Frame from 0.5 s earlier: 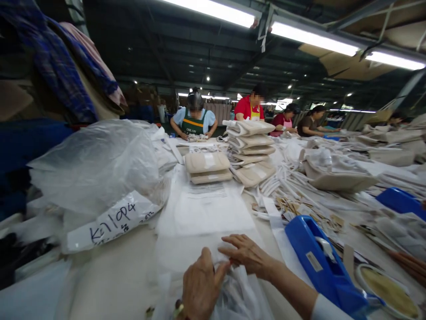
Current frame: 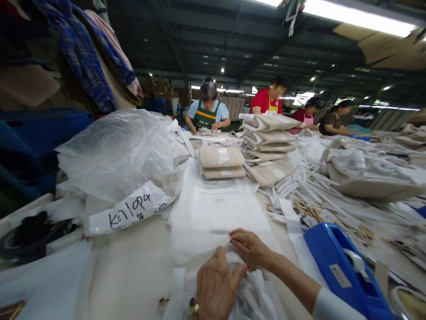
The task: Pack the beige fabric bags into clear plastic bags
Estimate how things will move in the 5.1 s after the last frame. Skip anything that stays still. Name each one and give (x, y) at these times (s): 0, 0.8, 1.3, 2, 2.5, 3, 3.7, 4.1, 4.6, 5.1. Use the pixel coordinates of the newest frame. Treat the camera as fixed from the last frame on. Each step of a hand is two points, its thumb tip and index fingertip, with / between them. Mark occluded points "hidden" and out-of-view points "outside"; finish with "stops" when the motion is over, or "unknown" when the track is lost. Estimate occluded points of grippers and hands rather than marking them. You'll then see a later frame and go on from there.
clear plastic bag with beige handbag inside: (232, 295) (231, 298) (228, 297) (214, 293) (214, 293) (218, 290) (221, 288) (222, 290) (221, 296) (222, 296)
left hand: (239, 264)/(227, 259) (226, 252)/(226, 256) (211, 244)/(208, 240) (173, 248)/(171, 236) (203, 232)/(201, 238) (189, 236)/(191, 242) (186, 229)/(189, 232) (176, 231)/(179, 237) (164, 239)/(164, 246) (172, 234)/(170, 234)
right hand: (233, 241)/(229, 247) (228, 236)/(229, 239) (222, 244)/(225, 239) (223, 239)/(216, 238) (217, 244)/(217, 240) (217, 239)/(217, 245) (237, 242)/(229, 235) (255, 235)/(249, 239) (277, 250)/(271, 242) (272, 242)/(276, 246)

